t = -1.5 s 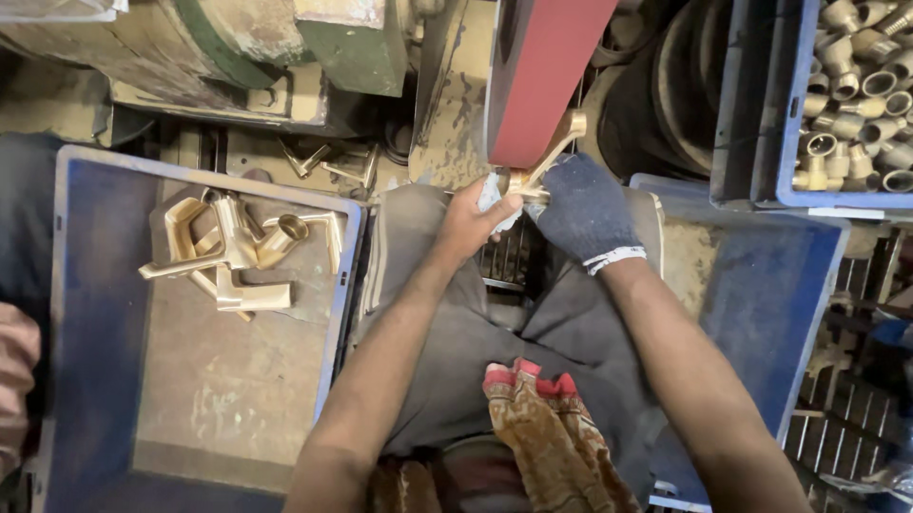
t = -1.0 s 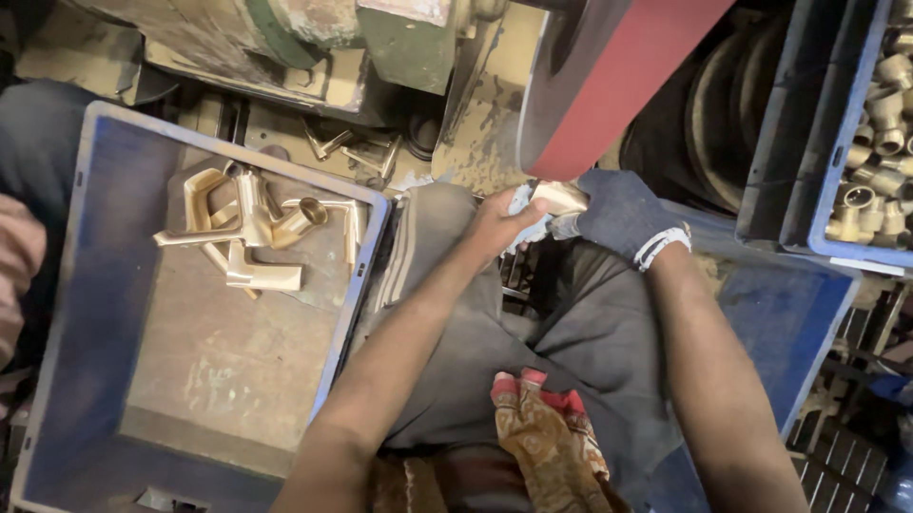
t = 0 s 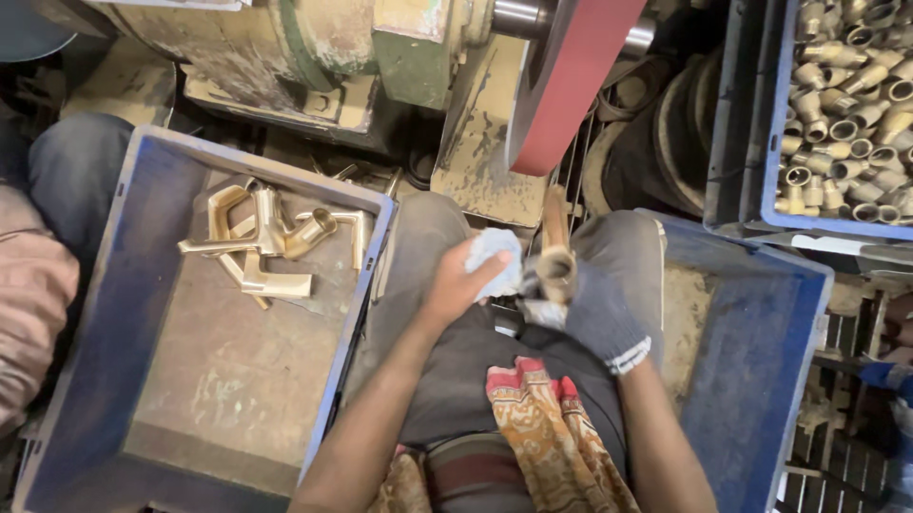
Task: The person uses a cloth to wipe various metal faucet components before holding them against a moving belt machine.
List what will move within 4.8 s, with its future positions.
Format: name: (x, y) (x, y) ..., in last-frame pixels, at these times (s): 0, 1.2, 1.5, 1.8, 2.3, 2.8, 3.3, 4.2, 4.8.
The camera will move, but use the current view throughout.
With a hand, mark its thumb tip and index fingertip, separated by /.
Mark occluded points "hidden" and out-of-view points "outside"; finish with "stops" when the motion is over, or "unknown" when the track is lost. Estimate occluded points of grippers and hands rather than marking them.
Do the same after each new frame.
brass faucet body: (553, 256) (534, 192) (528, 194) (526, 195) (524, 184) (522, 271) (551, 286) (560, 290) (571, 238)
light blue cloth: (495, 261) (487, 196) (486, 194) (487, 196) (485, 190) (489, 245) (402, 243) (471, 248) (511, 225)
left hand: (509, 259)/(514, 245) (490, 180)/(492, 170) (484, 168)/(488, 170) (484, 162)/(489, 172) (485, 170)/(489, 163) (463, 210)/(495, 212) (414, 237)/(396, 232) (476, 255)/(481, 221) (514, 214)/(524, 209)
right hand: (528, 309)/(550, 277) (521, 214)/(533, 197) (520, 211)/(535, 196) (514, 205)/(526, 202) (517, 203)/(547, 178) (498, 319)/(510, 281) (522, 327)/(539, 289) (558, 328)/(548, 292) (560, 262)/(574, 236)

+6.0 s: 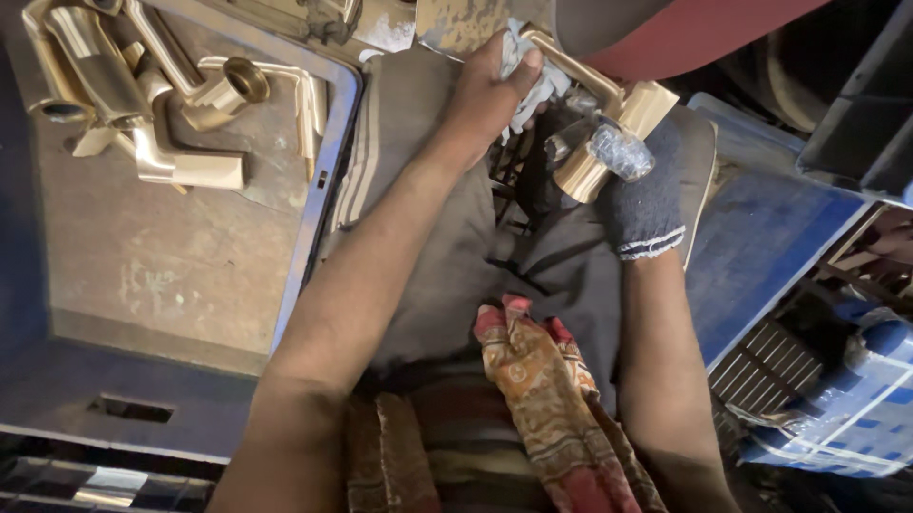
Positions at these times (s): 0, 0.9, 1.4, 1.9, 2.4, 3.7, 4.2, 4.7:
brass faucet body: (611, 107) (580, 245) (615, 152) (579, 96) (588, 126) (588, 116) (547, 265) (529, 283)
light blue cloth: (534, 80) (537, 197) (527, 128) (505, 98) (518, 119) (518, 105) (530, 214) (521, 226)
left hand: (540, 49)/(543, 50) (549, 208)/(563, 145) (530, 127)/(546, 96) (515, 77)/(517, 61) (527, 94)/(533, 84) (525, 84)/(531, 76) (533, 217)/(570, 177) (516, 234)/(555, 192)
right hand: (606, 128)/(602, 112) (553, 286)/(585, 242) (587, 205)/(621, 164) (564, 136)/(599, 104) (575, 164)/(601, 131) (563, 150)/(574, 134) (507, 328)/(526, 287) (496, 337)/(510, 299)

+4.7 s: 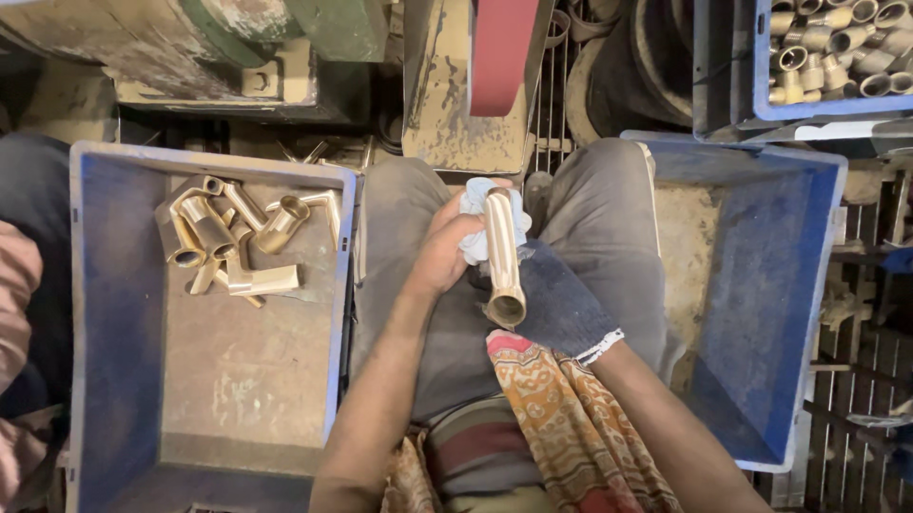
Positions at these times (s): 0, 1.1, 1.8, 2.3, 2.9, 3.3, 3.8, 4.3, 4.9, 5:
brass faucet body: (502, 261) (512, 170) (513, 133) (506, 165) (509, 176) (506, 152) (530, 231) (561, 238) (505, 154) (506, 143)
light blue cloth: (485, 218) (469, 179) (480, 154) (477, 153) (477, 150) (464, 141) (487, 207) (493, 264) (475, 169) (478, 165)
left hand: (480, 222)/(504, 188) (482, 181)/(482, 148) (483, 141)/(487, 139) (485, 138)/(488, 132) (487, 134)/(493, 134) (481, 132)/(487, 128) (502, 214)/(505, 177) (506, 284)/(511, 236) (479, 163)/(487, 140) (480, 155)/(489, 139)
right hand: (485, 311)/(490, 277) (509, 193)/(539, 154) (509, 155)/(531, 118) (499, 187)/(510, 167) (507, 189)/(501, 177) (531, 114)/(520, 152) (524, 262)/(538, 218) (570, 247)/(581, 218) (516, 180)/(523, 146) (518, 162)/(525, 131)

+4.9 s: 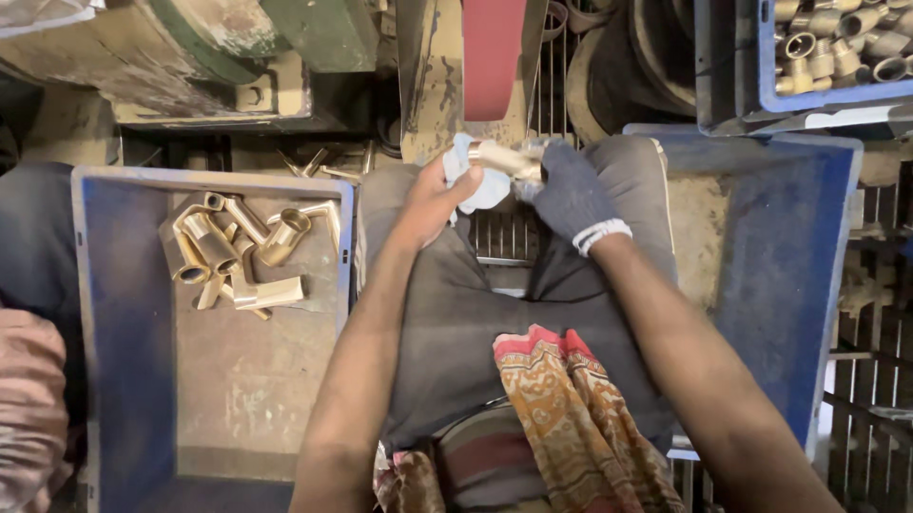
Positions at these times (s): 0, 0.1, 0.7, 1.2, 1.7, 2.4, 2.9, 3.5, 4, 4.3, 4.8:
brass faucet body: (505, 160) (492, 123) (464, 109) (484, 203) (525, 334) (492, 309) (469, 219) (440, 63) (447, 85) (511, 161) outside
light blue cloth: (475, 177) (478, 172) (480, 161) (469, 190) (465, 244) (470, 223) (473, 195) (472, 179) (474, 178) (474, 193) (474, 202)
left hand: (479, 171)/(486, 146) (480, 163)/(488, 144) (486, 149)/(486, 142) (476, 168)/(479, 162) (422, 208)/(468, 215) (428, 184)/(476, 194) (461, 165)/(489, 163) (466, 137)/(491, 141) (471, 143)/(492, 141) (479, 162)/(498, 165) (486, 190)/(490, 190)
right hand: (518, 185)/(524, 150) (519, 166)/(525, 134) (504, 194)/(505, 166) (506, 225)/(521, 195) (512, 295)/(530, 237) (525, 283)/(518, 234) (520, 250)/(523, 208) (504, 178)/(512, 134) (511, 170)/(518, 133) (532, 203)/(527, 167) (661, 236)/(702, 220)

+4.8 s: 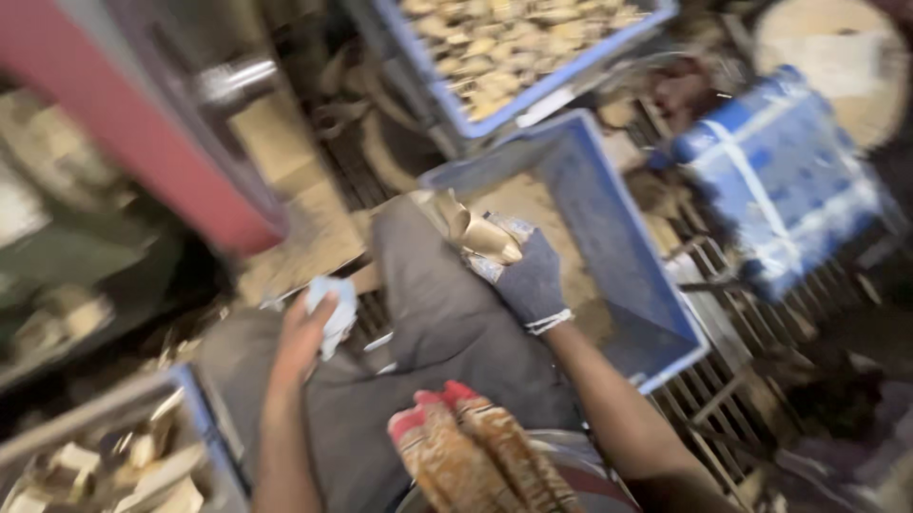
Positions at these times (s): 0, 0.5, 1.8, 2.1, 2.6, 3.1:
brass faucet body: (481, 235) (566, 355) (656, 332) stops
light blue cloth: (331, 309) (323, 330) (307, 347) (300, 362) (308, 355) (305, 335)
left hand: (333, 294)/(341, 290) (330, 315)/(326, 310) (308, 336)/(313, 316) (298, 360)/(281, 307) (281, 349)/(261, 312) (283, 340)/(285, 331)
right hand: (470, 259)/(492, 230) (531, 369)/(534, 381) (484, 264)/(481, 253) (354, 295)/(346, 260) (330, 321)/(325, 287) (339, 323)/(325, 287)

